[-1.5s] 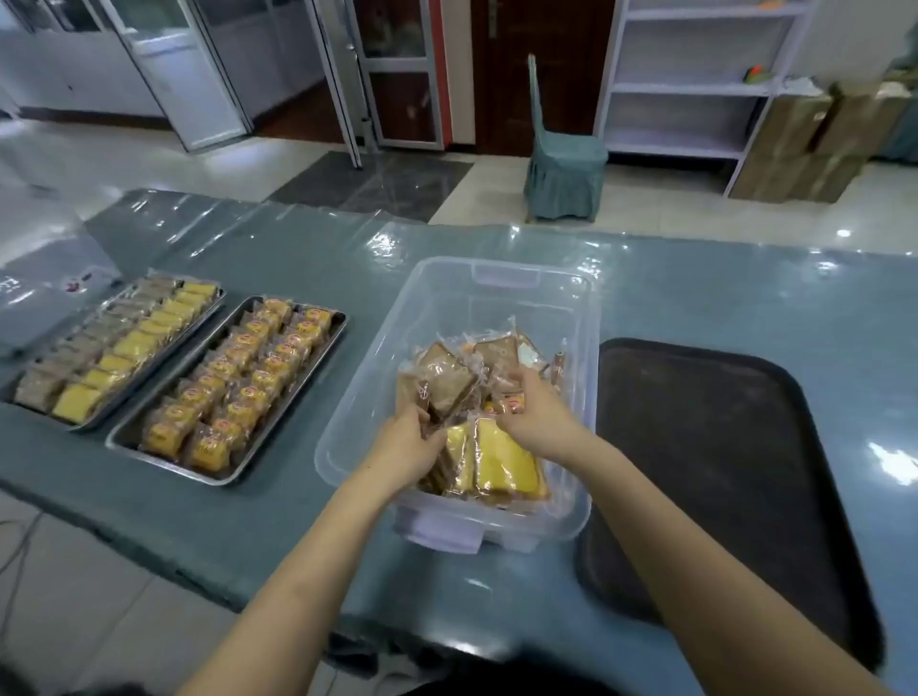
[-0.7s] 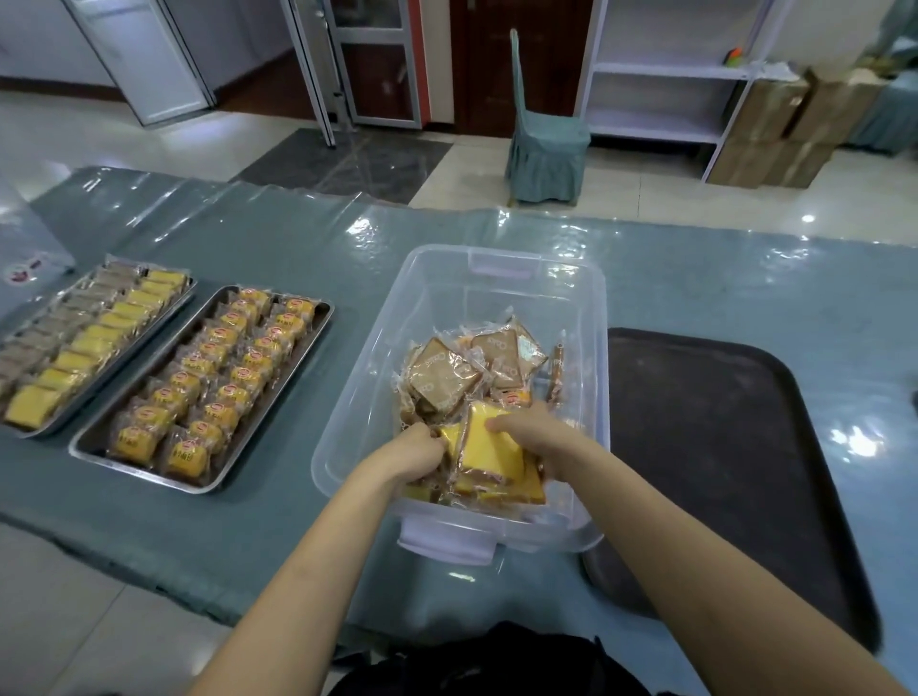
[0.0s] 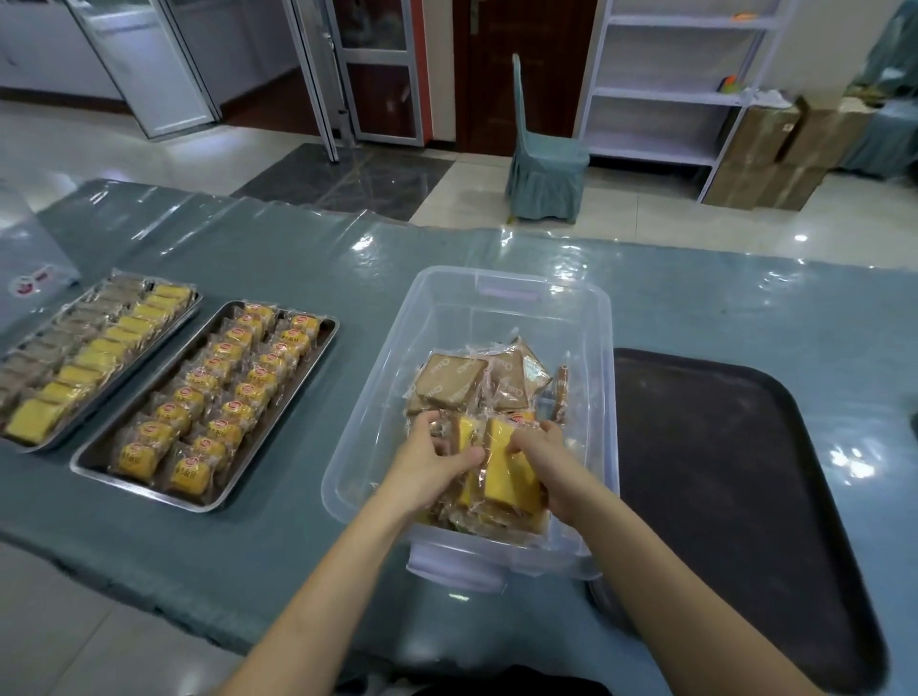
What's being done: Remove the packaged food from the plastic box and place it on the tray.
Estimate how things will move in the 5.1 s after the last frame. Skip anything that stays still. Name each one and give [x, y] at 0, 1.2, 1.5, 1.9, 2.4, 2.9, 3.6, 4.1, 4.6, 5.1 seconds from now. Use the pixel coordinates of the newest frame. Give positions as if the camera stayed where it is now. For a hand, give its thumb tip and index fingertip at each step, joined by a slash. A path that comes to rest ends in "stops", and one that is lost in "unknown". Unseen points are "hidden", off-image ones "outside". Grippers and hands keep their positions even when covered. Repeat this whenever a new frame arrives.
bunch of wrapped yellow cake slices: [488, 466] [674, 341] [679, 371] [650, 384] [635, 392] [647, 383] [665, 386] stops
bunch of wrapped brown cake slices: [448, 383] [448, 383] [448, 383] [448, 383] [448, 383] [448, 383] [448, 383] [468, 388] [457, 394] [451, 398]
left hand: [484, 450]/[440, 412] [716, 318]/[670, 260] [715, 345]/[678, 303] [675, 354]/[642, 329] [645, 368]/[620, 353] [663, 352]/[649, 342] [587, 305]/[583, 290] [453, 373]/[446, 355] [444, 404]/[442, 375] [464, 435]/[437, 385]
right hand: [508, 451]/[535, 424] [717, 333]/[747, 308] [723, 358]/[727, 358] [685, 358]/[686, 363] [675, 363]/[700, 352] [705, 363]/[705, 350] [650, 307]/[649, 292] [520, 351]/[521, 339] [493, 358]/[511, 362] [484, 345]/[492, 372]

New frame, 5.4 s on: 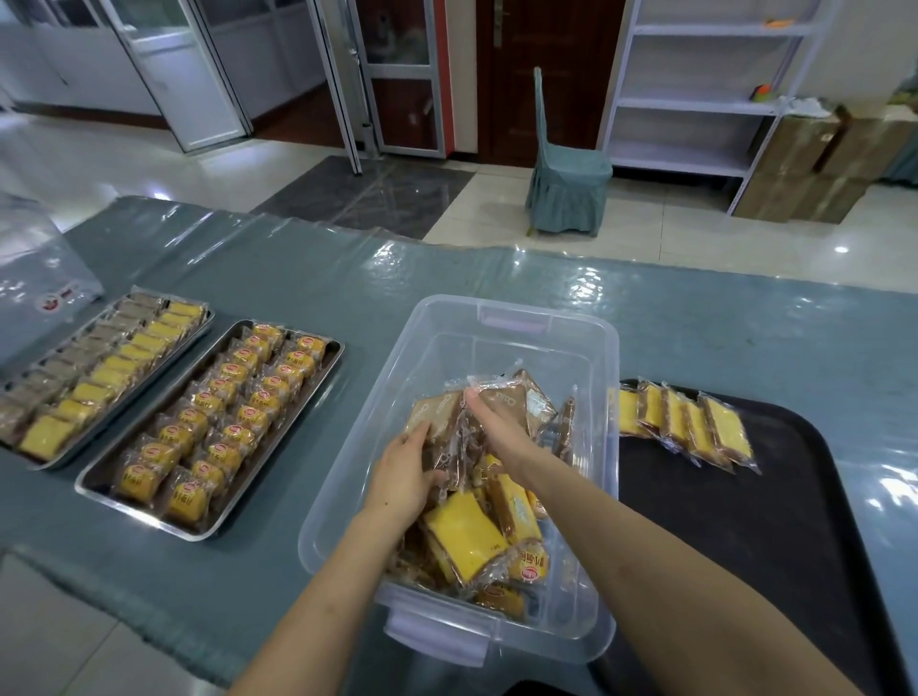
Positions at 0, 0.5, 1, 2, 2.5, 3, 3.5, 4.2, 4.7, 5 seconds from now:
bunch of wrapped brown cake slices: [446, 432] [451, 430] [443, 446] [517, 355] [711, 355] [721, 428] [679, 467] [690, 481] [704, 481] [690, 481]
left hand: [449, 473]/[425, 415] [447, 457]/[433, 410] [442, 480]/[416, 441] [485, 392]/[498, 344] [700, 356]/[704, 331] [712, 436]/[724, 416] [682, 491]/[682, 465] [688, 511]/[693, 475] [696, 499]/[703, 460] [705, 445]/[708, 423]
right hand: [469, 382]/[482, 396] [459, 402]/[463, 407] [444, 405]/[477, 415] [533, 349]/[546, 341] [751, 357]/[748, 349] [761, 439]/[759, 434] [728, 493]/[726, 473] [764, 512]/[764, 486] [768, 511]/[761, 480] [767, 459]/[760, 430]

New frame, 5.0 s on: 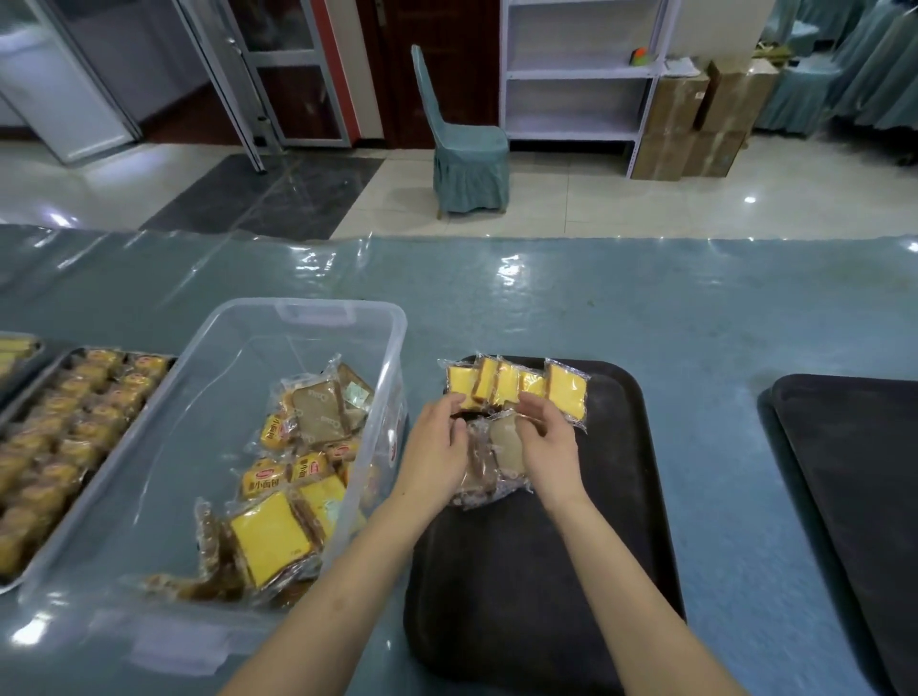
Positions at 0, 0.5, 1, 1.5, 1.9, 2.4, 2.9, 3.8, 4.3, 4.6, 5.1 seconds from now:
small stack of wrapped brown cake slices: [323, 409] [323, 409] [309, 412] [328, 410] [327, 410] [311, 409] [316, 397] [312, 419] [296, 412] [271, 420] [264, 444]
left hand: [458, 417]/[467, 395] [296, 397]/[305, 381] [259, 410]/[262, 400] [283, 424]/[290, 409] [280, 422]/[284, 410] [275, 416]/[280, 405] [279, 414]/[281, 403] [282, 428]/[285, 412] [271, 426]/[286, 399] [249, 431]/[262, 415] [237, 449]/[253, 435]
right hand: [522, 421]/[520, 394] [378, 378]/[369, 355] [317, 390]/[339, 368] [340, 417]/[344, 420] [339, 416]/[350, 425] [317, 363]/[326, 358] [324, 388]/[339, 363] [309, 411]/[352, 404] [287, 412]/[328, 392] [272, 414]/[290, 409] [270, 431]/[283, 435]

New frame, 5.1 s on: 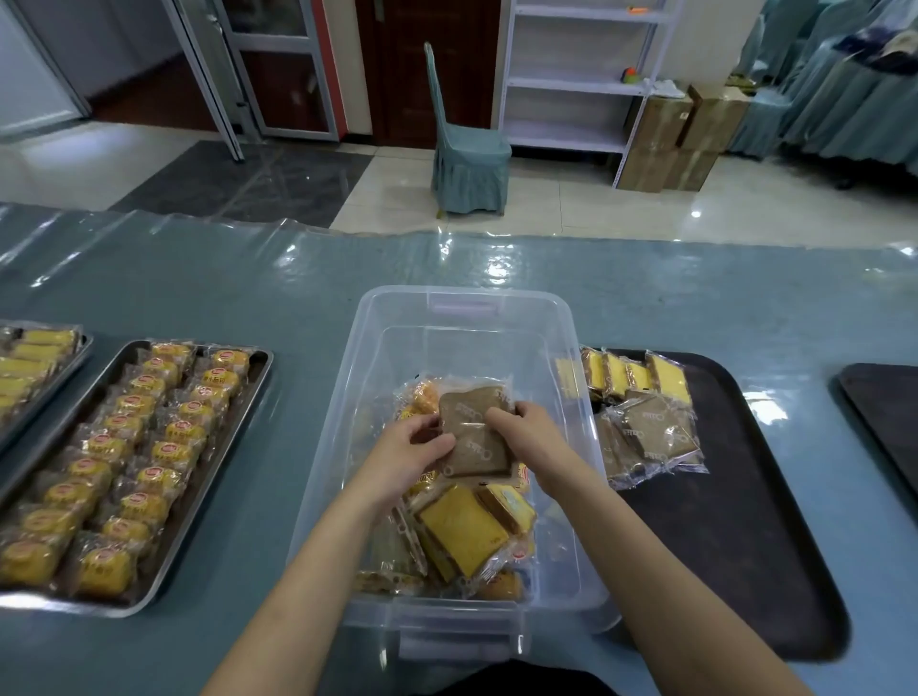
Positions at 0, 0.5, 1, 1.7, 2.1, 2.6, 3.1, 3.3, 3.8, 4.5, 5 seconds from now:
small stack of wrapped brown cake slices: [475, 431] [477, 439] [467, 438] [567, 344] [681, 366] [690, 434] [692, 443] [699, 439] [721, 441] stops
left hand: [453, 436]/[451, 423] [409, 489]/[401, 495] [386, 460]/[390, 470] [595, 377]/[583, 330] [721, 393]/[718, 355] [726, 456]/[729, 415] [722, 467]/[724, 440] [731, 455]/[729, 429] [693, 381]/[692, 359] [460, 432]/[464, 424] [443, 520]/[419, 502]
right hand: [486, 417]/[487, 421] [484, 426]/[495, 434] [474, 427]/[486, 434] [615, 348]/[621, 338] [748, 371]/[741, 370] [748, 424]/[747, 424] [757, 439]/[763, 428] [765, 433]/[763, 420] [740, 381]/[736, 361] [532, 405]/[524, 391] [481, 514]/[488, 477]

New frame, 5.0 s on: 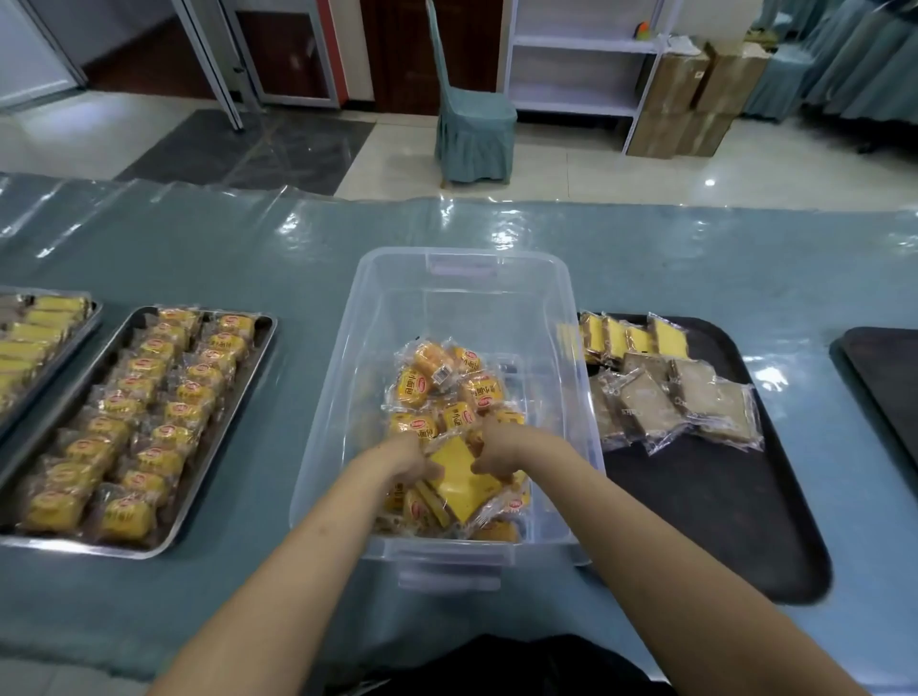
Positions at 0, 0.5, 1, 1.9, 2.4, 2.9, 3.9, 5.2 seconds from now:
thick stack of wrapped yellow cake slices: [459, 476] [451, 454] [443, 405] [410, 374] [405, 365] [406, 366] [447, 379] [488, 363]
left hand: [441, 472]/[419, 456] [437, 450]/[422, 445] [429, 370]/[411, 380] [406, 368]/[382, 361] [399, 360]/[376, 350] [399, 359]/[373, 350] [396, 371]/[421, 382] [401, 506]/[406, 503]
right hand: [477, 465]/[485, 433] [471, 432]/[483, 432] [457, 377]/[455, 381] [472, 436]/[474, 431] [466, 464]/[474, 453] [508, 355]/[512, 358] [467, 364]/[456, 382] [504, 352]/[484, 365]

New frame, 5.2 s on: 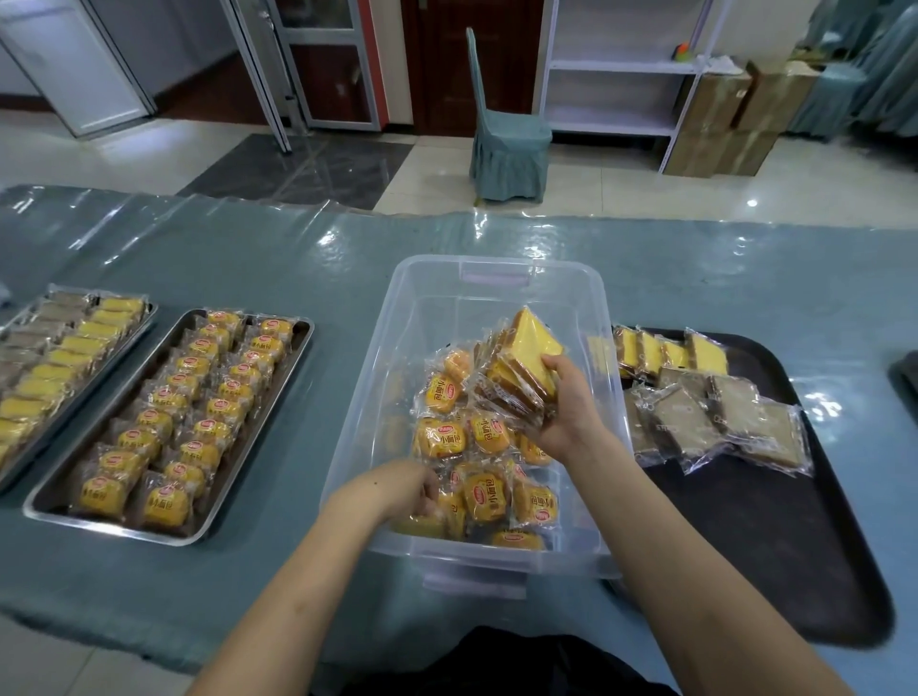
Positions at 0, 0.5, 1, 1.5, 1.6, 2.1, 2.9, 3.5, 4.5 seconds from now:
thick stack of wrapped yellow cake slices: [519, 367] [522, 364] [514, 353] [625, 300] [652, 293] [774, 292] [738, 335] [738, 337] [819, 322]
left hand: [427, 508]/[432, 505] [431, 426]/[430, 444] [433, 365]/[440, 368] [550, 314]/[550, 301] [576, 319]/[577, 295] [764, 302]/[710, 292] [735, 344]/[687, 320] [709, 346]/[661, 337] [643, 278]/[634, 274]
right hand: [535, 357]/[515, 370] [538, 356]/[517, 367] [546, 354]/[515, 365] [651, 314]/[617, 318] [677, 306]/[639, 310] [787, 312]/[755, 314] [759, 345]/[752, 350] [783, 358]/[773, 351] [713, 294]/[708, 280]

